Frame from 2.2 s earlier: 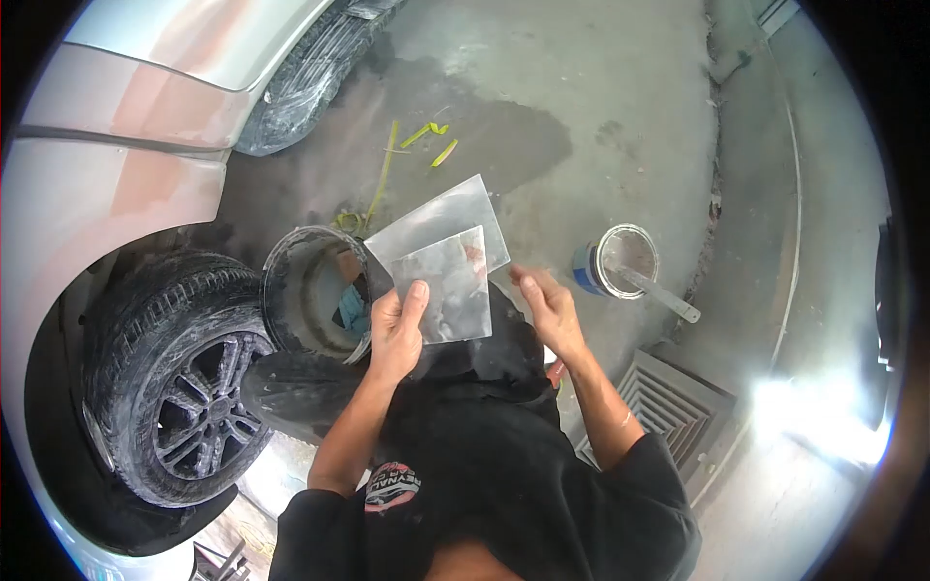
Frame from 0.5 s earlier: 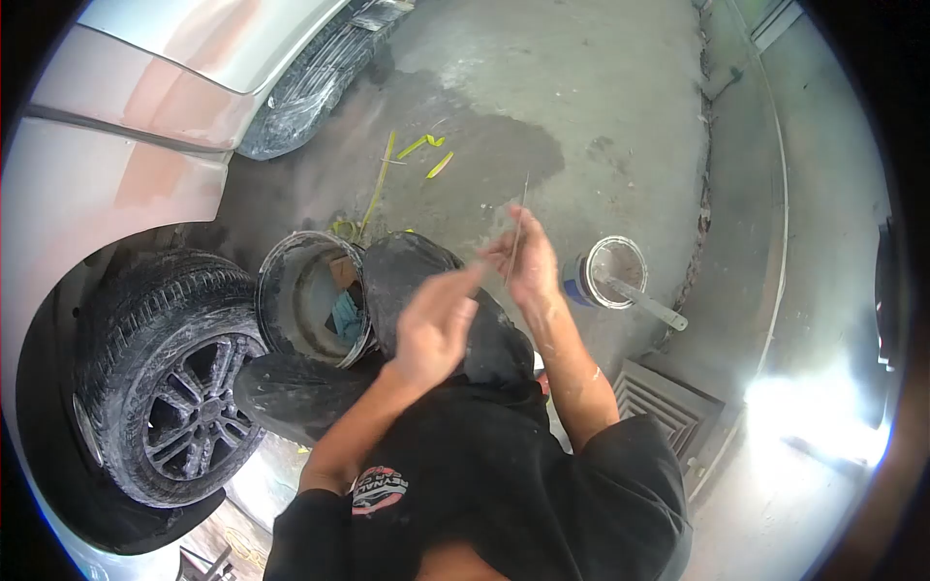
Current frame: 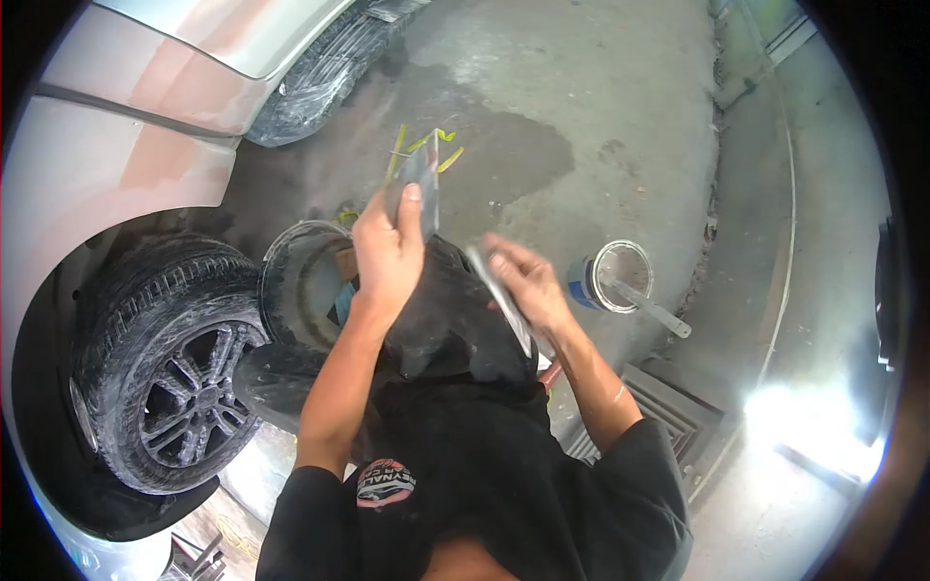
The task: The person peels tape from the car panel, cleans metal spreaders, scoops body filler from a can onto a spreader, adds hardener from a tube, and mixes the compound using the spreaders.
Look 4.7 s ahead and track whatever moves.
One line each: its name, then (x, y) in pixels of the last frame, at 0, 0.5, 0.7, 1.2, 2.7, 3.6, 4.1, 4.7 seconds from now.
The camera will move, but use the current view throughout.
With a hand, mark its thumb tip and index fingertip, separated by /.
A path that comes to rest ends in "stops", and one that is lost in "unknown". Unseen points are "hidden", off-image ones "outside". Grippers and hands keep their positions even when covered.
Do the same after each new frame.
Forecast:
small metal spreader used as a mixing palette: (417, 186) (427, 242) (414, 250) (373, 222) (532, 324) (501, 229) (535, 230) (560, 210)
large metal spreader: (500, 298) (526, 219) (508, 242) (518, 205) (556, 284) (504, 204) (534, 210) (553, 178)
long metal stirring stick: (648, 306) (648, 306) (648, 306) (648, 306) (648, 306) (639, 286) (699, 313) (691, 279)
left hand: (413, 189)/(413, 187) (412, 213)/(420, 214) (407, 219)/(396, 209) (374, 232)/(359, 236) (523, 332)/(501, 324) (482, 205)/(489, 208) (530, 209)/(535, 216) (546, 178)/(557, 193)
right hand: (493, 257)/(487, 241) (519, 229)/(521, 217) (499, 238)/(496, 226) (524, 214)/(522, 204) (572, 287)/(570, 291) (646, 286)/(646, 286) (733, 328)/(725, 320) (776, 330)/(764, 311)

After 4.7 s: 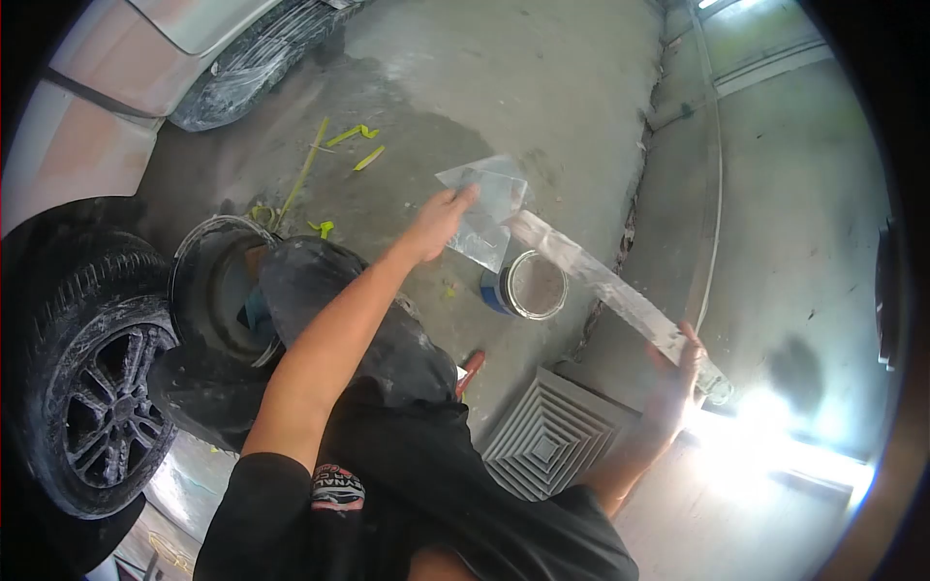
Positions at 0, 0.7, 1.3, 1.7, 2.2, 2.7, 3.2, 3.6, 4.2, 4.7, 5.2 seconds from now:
small metal spreader used as a mixing palette: (484, 221) (436, 186) (443, 206) (426, 219) (430, 229) (427, 235) (433, 210) (451, 203) (435, 189) (455, 213) (311, 254)
large metal spreader: (480, 187) (439, 165) (424, 185) (414, 198) (432, 200) (409, 217) (416, 183) (441, 179) (414, 165) hidden hidden
long metal stirring stick: (618, 298) (479, 311) (617, 285) (581, 299) (576, 297) (575, 308) (636, 291) (565, 280) (518, 295) (624, 310) hidden
left hand: (473, 187)/(482, 202) (419, 154)/(435, 167) (423, 179)/(437, 188) (412, 195)/(432, 201) (420, 207)/(425, 213) (421, 213)/(427, 217) (423, 187)/(432, 195) (435, 166)/(452, 182) (414, 162)/(431, 171) (432, 180)/(452, 185) (262, 217)/(305, 195)
right hand: (701, 346)/(687, 327) (534, 384)/(523, 364) (699, 356)/(689, 333) (608, 312)/(609, 302) (582, 303)/(582, 294) (612, 318)/(607, 308) (717, 354)/(707, 336) (661, 362)/(654, 333) (607, 388)/(610, 351) (664, 327)/(659, 321) (471, 354)/(470, 364)

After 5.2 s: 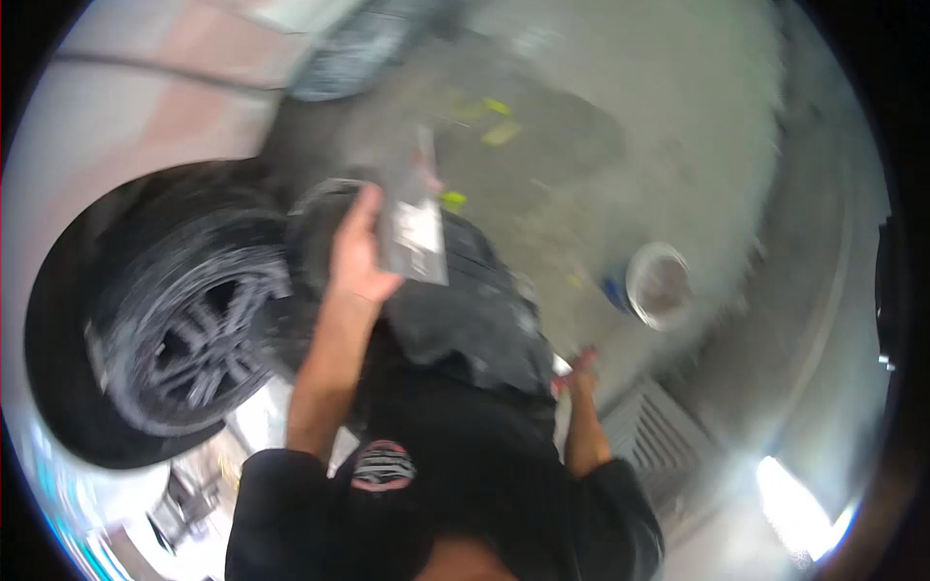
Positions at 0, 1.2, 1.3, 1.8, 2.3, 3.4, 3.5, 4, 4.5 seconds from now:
small metal spreader used as a mixing palette: (413, 225) (259, 197) (253, 194) (261, 204) (287, 215) (303, 211) (307, 212) (393, 258) (328, 215)
large metal spreader: hidden hidden (231, 172) hidden hidden hidden hidden (416, 171) (375, 210)
red hardener tube: (577, 367) (273, 258) (274, 263) (266, 268) hidden hidden hidden hidden hidden
left hand: (363, 186)/(409, 166) (229, 191)/(259, 173) (227, 192)/(255, 174) (232, 189)/(261, 180) (257, 197)/(284, 186) (279, 194)/(307, 185) (283, 194)/(311, 184) (371, 221)/(392, 221) (296, 183)/(325, 190)
right hand: (582, 347)/(579, 357) (396, 183)/(397, 182) (353, 206)/(358, 206) (355, 219)/(359, 201) (582, 314)/(576, 327) (596, 313)/(589, 324) (593, 321)/(587, 332) (549, 203)/(498, 195) (408, 261)/(347, 233)

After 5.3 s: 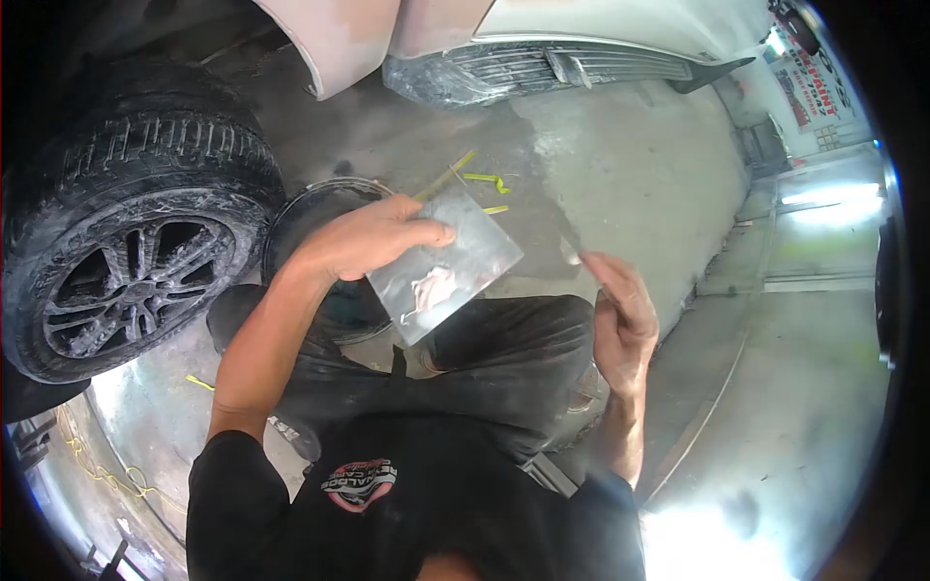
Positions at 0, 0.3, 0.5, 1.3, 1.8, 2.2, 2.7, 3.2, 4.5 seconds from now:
small metal spreader used as a mixing palette: (442, 261) (438, 287) (455, 257) (452, 212) (458, 188) (484, 236) (443, 203) (407, 213) (442, 195)
large metal spreader: (577, 254) (521, 264) (583, 259) (488, 280) (512, 215) (558, 216) (511, 164) (443, 184) (469, 163)
red hardener tube: hidden hidden hidden hidden hidden hidden hidden (480, 395) (553, 249)
left hand: (443, 236)/(432, 248) (462, 256)/(460, 267) (457, 238)/(445, 256) (444, 190)/(434, 220) (438, 171)/(453, 161) (473, 214)/(485, 215) (438, 175)/(449, 177) (411, 193)/(416, 184) (437, 168)/(450, 168)
right hand: (584, 305)/(576, 267) (542, 313)/(514, 274) (582, 296)/(572, 248) (480, 322)/(454, 280) (516, 280)/(509, 215) (602, 239)/(571, 207) (534, 365)/(530, 366) (494, 413)/(501, 419) (566, 235)/(554, 229)

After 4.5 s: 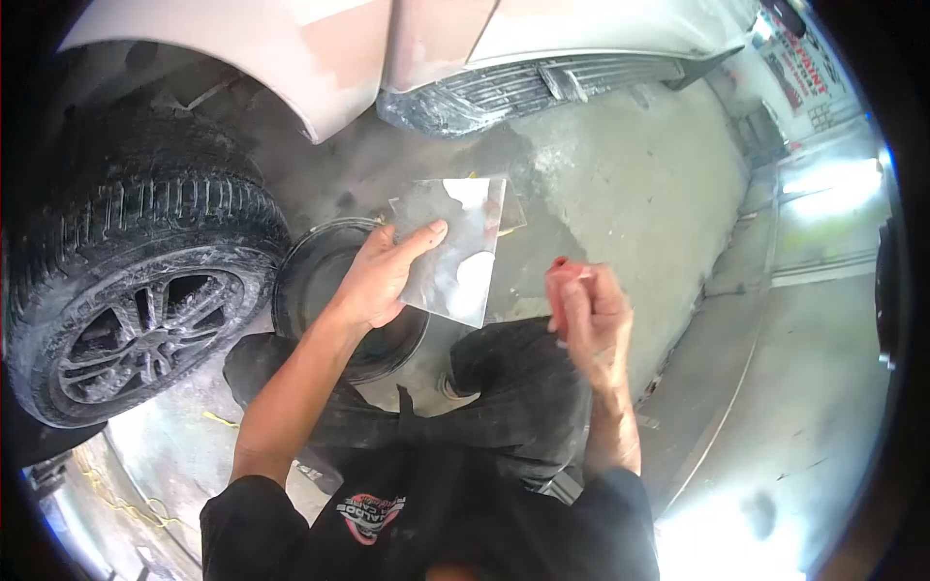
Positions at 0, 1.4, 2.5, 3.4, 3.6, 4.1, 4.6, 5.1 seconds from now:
small metal spreader used as a mixing palette: (448, 250) (457, 279) (461, 276) (451, 259) (457, 260) (440, 267) (474, 306) (449, 265)
large metal spreader: (472, 215) (468, 270) (472, 267) hidden hidden hidden (482, 241) (558, 241)
red hardener tube: (561, 298) (497, 372) (501, 371) hidden hidden hidden hidden hidden
left hand: (441, 224)/(453, 219) (456, 252)/(470, 261) (460, 256)/(469, 269) (450, 238)/(455, 229) (455, 246)/(455, 233) (435, 255)/(443, 233) (475, 303)/(490, 269) (450, 250)/(476, 244)
right hand: (573, 281)/(561, 275) (511, 339)/(503, 358) (508, 337)/(500, 354) (555, 384)/(548, 389) (543, 388)/(533, 392) (610, 405)/(584, 395) (575, 255)/(502, 227) (590, 243)/(570, 218)

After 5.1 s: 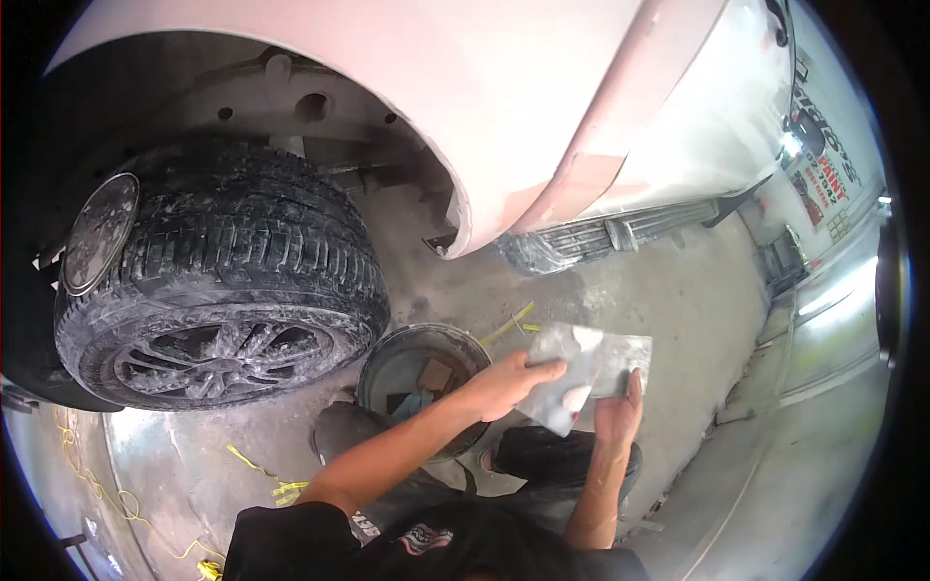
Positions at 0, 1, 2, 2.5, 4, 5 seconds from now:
small metal spreader used as a mixing palette: (557, 376) (535, 335) (525, 317) (530, 320) (531, 320) (537, 331)
large metal spreader: (613, 369) (560, 392) (594, 357) (571, 328) (613, 357) (570, 362)
left hand: (564, 367)/(572, 365) (534, 328)/(528, 345) (527, 311)/(530, 324) (521, 304)/(532, 323) (533, 316)/(535, 331) (539, 323)/(521, 353)
right hand: (636, 372)/(624, 353) (544, 422)/(538, 388) (583, 388)/(571, 342) (591, 372)/(583, 332) (597, 386)/(588, 348) (568, 395)/(548, 357)

